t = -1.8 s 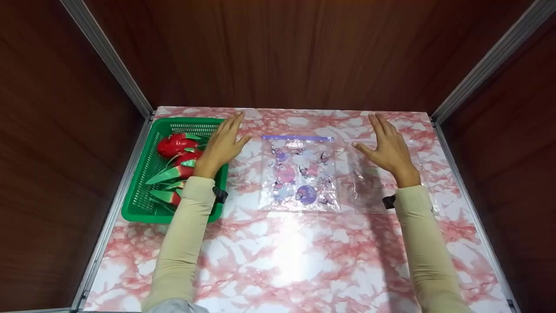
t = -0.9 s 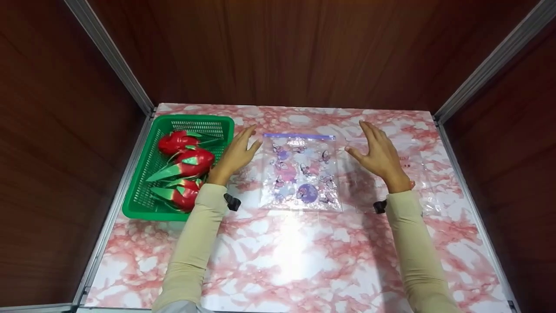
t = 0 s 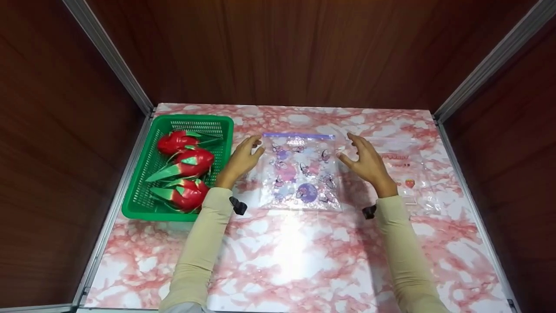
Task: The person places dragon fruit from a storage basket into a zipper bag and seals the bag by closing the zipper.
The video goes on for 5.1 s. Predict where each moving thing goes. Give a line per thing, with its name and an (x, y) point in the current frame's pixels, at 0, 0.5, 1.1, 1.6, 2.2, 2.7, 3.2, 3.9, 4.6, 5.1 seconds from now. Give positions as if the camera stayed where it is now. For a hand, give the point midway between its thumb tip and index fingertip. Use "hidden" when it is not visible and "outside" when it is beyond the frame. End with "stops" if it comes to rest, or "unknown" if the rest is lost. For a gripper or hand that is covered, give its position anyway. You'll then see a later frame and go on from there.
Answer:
left hand: (268, 138) (269, 143) (270, 149) (273, 153) (274, 158) (270, 159) (268, 165) (268, 163) stops
right hand: (347, 142) (344, 147) (341, 150) (341, 151) (341, 154) (339, 160) (339, 161) (343, 159) (344, 160) (347, 156)

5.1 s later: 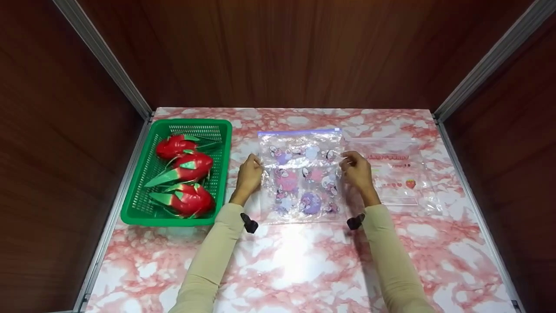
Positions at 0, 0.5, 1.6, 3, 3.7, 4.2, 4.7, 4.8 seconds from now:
left hand: (265, 163) (265, 156) (263, 141) (281, 148) (303, 174) (304, 176) (301, 166) (300, 165)
right hand: (347, 157) (347, 154) (346, 147) (332, 135) (331, 136) (330, 137) stops

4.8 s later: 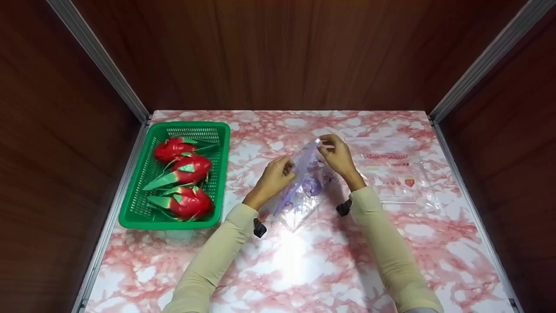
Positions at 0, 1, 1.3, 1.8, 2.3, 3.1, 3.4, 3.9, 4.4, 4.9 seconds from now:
left hand: (299, 167) (294, 159) (290, 159) (277, 154) (265, 153) (272, 150) (274, 152) (277, 154) (273, 150) (267, 145)
right hand: (324, 140) (299, 160) (303, 160) (313, 155) (323, 151) (315, 151) stops

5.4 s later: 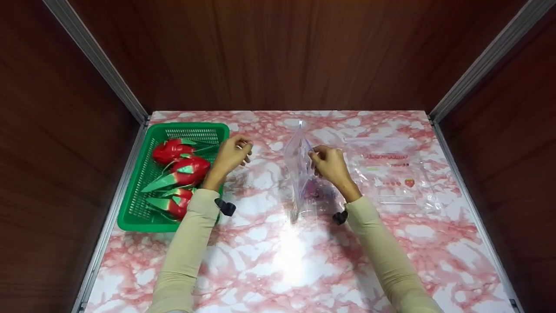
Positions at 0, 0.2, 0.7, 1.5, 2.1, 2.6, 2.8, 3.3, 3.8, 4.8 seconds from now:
left hand: (258, 141) (252, 139) (240, 135) (216, 133) (204, 137) (193, 142) (190, 146) (186, 153) (188, 161) (193, 161)

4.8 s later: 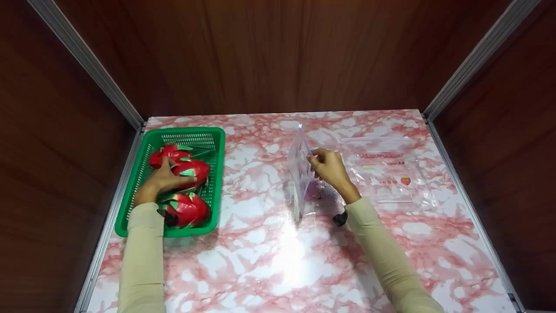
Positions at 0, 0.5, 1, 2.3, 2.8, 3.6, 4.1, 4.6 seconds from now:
red dragon fruit with green tips: (188, 175) (189, 174) (191, 172) (196, 154) (201, 151) (214, 144) (229, 139) (244, 137)
left hand: (190, 166) (192, 164) (195, 165) (202, 149) (208, 146) (221, 141) (234, 135) (250, 134)

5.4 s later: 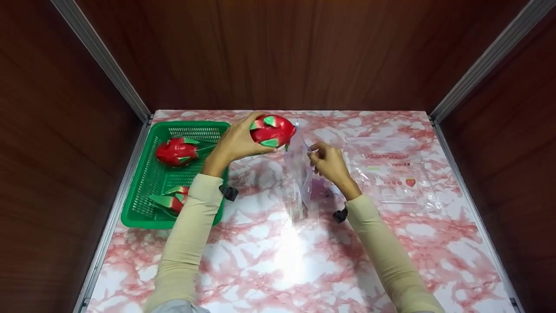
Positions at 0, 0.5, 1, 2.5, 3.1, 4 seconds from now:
red dragon fruit with green tips: (269, 131) (280, 134) (288, 141) (292, 155) (293, 157) (294, 160)
left hand: (276, 129) (287, 130) (294, 137) (298, 152) (296, 155) (301, 160)

